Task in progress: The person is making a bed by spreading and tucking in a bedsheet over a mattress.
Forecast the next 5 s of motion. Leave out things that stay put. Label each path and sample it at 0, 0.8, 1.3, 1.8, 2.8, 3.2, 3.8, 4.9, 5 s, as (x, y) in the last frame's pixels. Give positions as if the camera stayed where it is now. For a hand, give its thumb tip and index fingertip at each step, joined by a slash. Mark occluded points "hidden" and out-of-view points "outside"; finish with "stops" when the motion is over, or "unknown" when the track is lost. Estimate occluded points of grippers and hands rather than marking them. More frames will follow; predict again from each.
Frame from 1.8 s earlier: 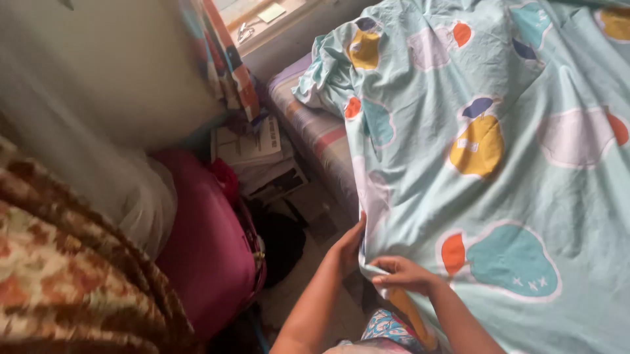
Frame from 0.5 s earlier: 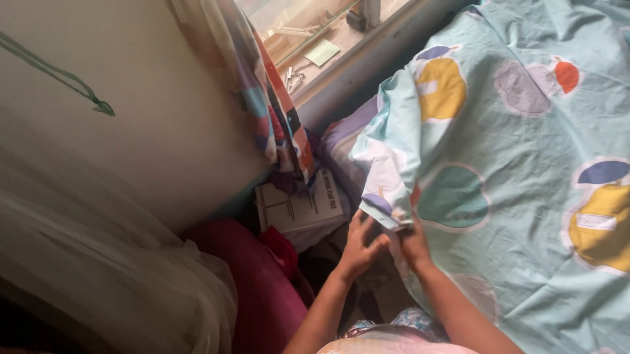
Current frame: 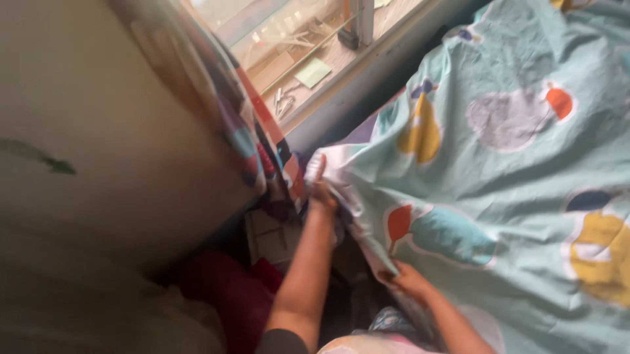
light blue pear-print bedsheet: (497, 177) (478, 141) (458, 122) (454, 106) (467, 112) (459, 110) (454, 116) (503, 144) (506, 150)
left hand: (322, 166)/(336, 157) (342, 161)/(329, 148) (310, 140)/(307, 142) (306, 130)/(303, 135) (329, 171)/(323, 171) (323, 138)/(311, 140) (310, 124)/(309, 122) (333, 173)/(329, 171) (336, 177)/(330, 180)
right hand: (379, 277)/(379, 260) (380, 162)/(378, 169) (380, 93)/(386, 100) (404, 71)/(406, 82) (386, 78)/(386, 68) (383, 119)/(376, 94) (393, 86)/(390, 83) (458, 167)/(475, 156) (417, 186)/(433, 170)

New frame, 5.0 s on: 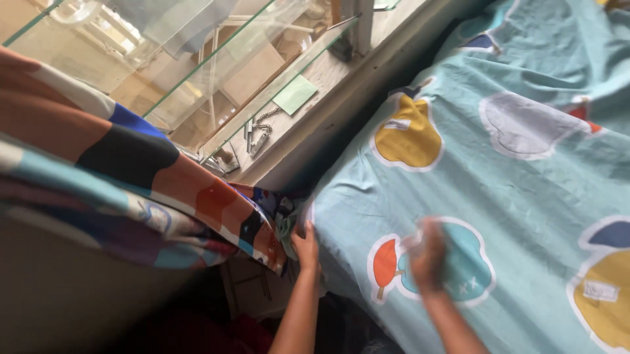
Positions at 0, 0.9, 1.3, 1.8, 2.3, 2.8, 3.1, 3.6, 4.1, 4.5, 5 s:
light blue pear-print bedsheet: (487, 192) (616, 281) (616, 281) (616, 281) (616, 281) (616, 281) (616, 281) (616, 281) (616, 281) (616, 281) outside
left hand: (307, 221)/(299, 223) (306, 238)/(302, 240) (308, 262)/(305, 260) outside outside outside outside outside outside outside unknown
right hand: (406, 238)/(422, 221) (409, 342)/(413, 325) outside outside outside outside outside outside outside unknown

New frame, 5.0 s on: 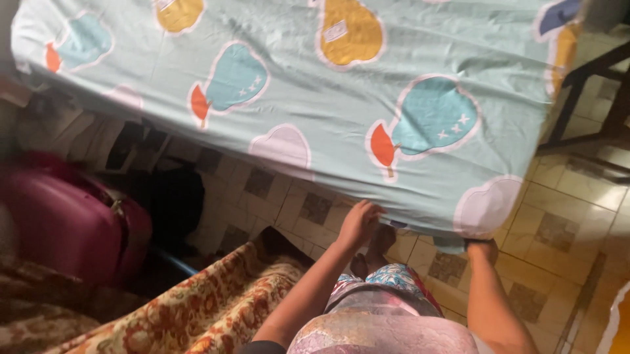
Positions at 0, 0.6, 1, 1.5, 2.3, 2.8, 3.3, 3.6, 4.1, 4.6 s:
light blue pear-print bedsheet: (335, 93) (348, 91) (316, 94) (285, 41) (285, 41) (285, 41) outside outside outside outside
left hand: (377, 216)/(383, 212) (396, 229)/(403, 221) (416, 233)/(421, 223) (470, 176)/(461, 149) outside outside outside outside outside outside
right hand: (464, 233)/(480, 233) (531, 241)/(543, 233) (493, 256)/(501, 240) (495, 211)/(491, 196) outside outside outside outside outside outside

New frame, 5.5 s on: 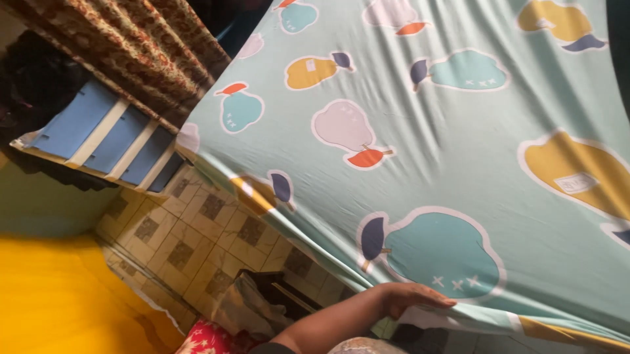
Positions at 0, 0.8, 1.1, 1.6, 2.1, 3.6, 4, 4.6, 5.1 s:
light blue pear-print bedsheet: (413, 152) (377, 194) (363, 191) (392, 163) (392, 163) (350, 147) (347, 153) (340, 155) (330, 146)
left hand: (448, 299)/(454, 314) outside outside (357, 288)/(342, 281) (287, 229)/(285, 233) (272, 200)/(261, 204) (246, 218)/(254, 214) (228, 181)/(237, 186) (196, 160)/(201, 164)
right hand: outside/(584, 253) outside outside (422, 324)/(417, 319) (380, 284)/(377, 281) (290, 216)/(292, 219) (275, 211)/(276, 209) (251, 220)/(251, 224) (239, 226)/(244, 229)

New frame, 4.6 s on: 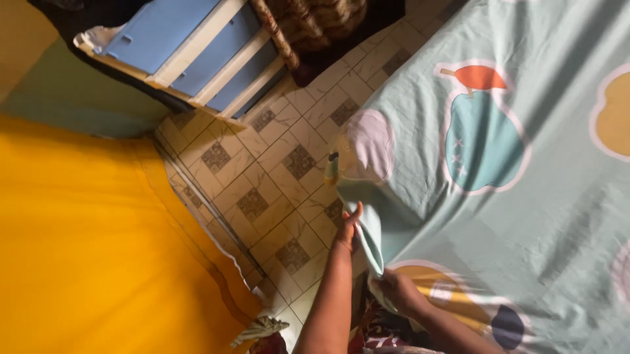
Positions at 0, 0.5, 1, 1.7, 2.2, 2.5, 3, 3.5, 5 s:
light blue pear-print bedsheet: (507, 187) (512, 181) (508, 177) (505, 117) stops
left hand: (358, 204)/(358, 200) (325, 162)/(322, 160) (292, 176)/(288, 173) (417, 199)/(393, 179) (503, 328)/(513, 297) (513, 353)/(524, 321) outside outside outside
right hand: (378, 279)/(374, 279) (367, 293)/(370, 297) (378, 284)/(377, 279) (429, 280)/(423, 261) (559, 351)/(598, 345) outside outside outside outside

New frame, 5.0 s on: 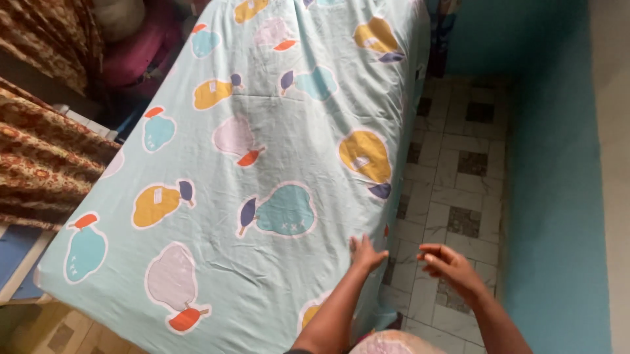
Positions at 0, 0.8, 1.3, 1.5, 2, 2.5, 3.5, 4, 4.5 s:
light blue pear-print bedsheet: (251, 177) (251, 177) (251, 177) (251, 177) (309, 91) (309, 103) (321, 61) (325, 50) (312, 94)
left hand: (388, 254)/(363, 232) (450, 151)/(436, 147) (443, 97)/(436, 96) (453, 62)/(448, 62) (432, 29)/(427, 31) (433, 34)/(425, 38) outside/(375, 0) (381, 15)/(375, 17) (380, 65)/(363, 60)
right hand: (429, 258)/(421, 251) (500, 113)/(488, 114) (492, 67)/(482, 70) (489, 38)/(482, 41) (449, 33)/(452, 23) (435, 18)/(436, 20) (412, 37)/(416, 34) (396, 15)/(395, 24) outside/(452, 3)

